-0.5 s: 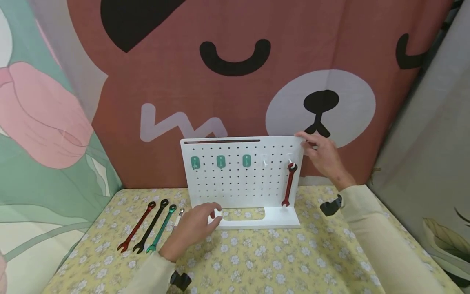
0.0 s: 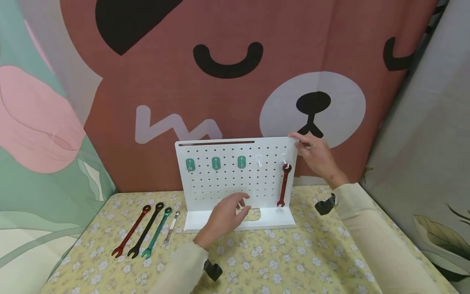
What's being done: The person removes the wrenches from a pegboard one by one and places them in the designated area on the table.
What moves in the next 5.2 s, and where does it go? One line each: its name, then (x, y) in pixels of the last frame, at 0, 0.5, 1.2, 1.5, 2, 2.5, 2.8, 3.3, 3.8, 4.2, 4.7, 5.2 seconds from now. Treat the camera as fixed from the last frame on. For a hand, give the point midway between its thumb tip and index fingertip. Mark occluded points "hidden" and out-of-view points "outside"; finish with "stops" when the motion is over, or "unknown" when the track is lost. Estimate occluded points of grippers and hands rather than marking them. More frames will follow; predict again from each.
red combination wrench: (283, 185) (283, 185) (284, 186) (284, 186) (286, 189) (286, 189) (288, 190) (285, 189) (258, 204) (207, 208) (162, 216) (136, 223)
left hand: (251, 204) (274, 195) (286, 189) (288, 190) (289, 194) (290, 193) (292, 193) (290, 193) (262, 207) (211, 210) (166, 215) (140, 221)

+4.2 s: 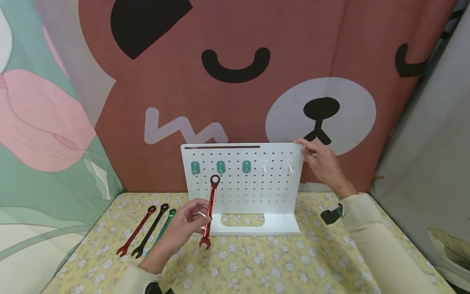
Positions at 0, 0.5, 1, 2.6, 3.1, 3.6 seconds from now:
red combination wrench: (210, 212) (166, 218) (140, 224) (123, 229) stops
left hand: (214, 214) (169, 217) (145, 222) (125, 227) unknown

